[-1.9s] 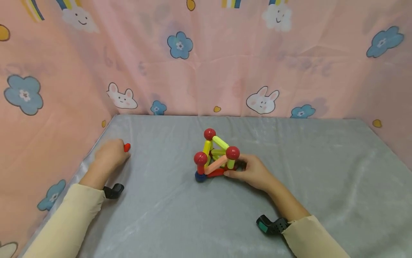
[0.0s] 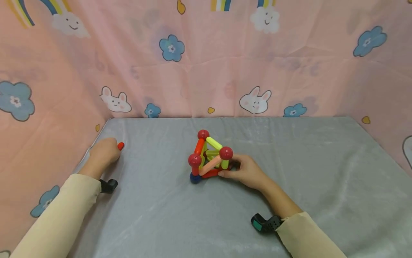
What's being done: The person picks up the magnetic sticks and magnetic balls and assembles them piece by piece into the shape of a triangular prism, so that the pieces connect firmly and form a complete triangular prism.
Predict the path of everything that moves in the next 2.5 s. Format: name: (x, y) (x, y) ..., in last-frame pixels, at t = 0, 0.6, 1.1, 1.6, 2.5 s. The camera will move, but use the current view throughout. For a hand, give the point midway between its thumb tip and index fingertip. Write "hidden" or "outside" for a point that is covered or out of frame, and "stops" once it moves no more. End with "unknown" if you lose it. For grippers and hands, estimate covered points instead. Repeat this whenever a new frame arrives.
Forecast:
red magnetic stick: (120, 147) (217, 156) (214, 158) (212, 158) hidden
left hand: (125, 152) (218, 157) (215, 161) (205, 159) unknown

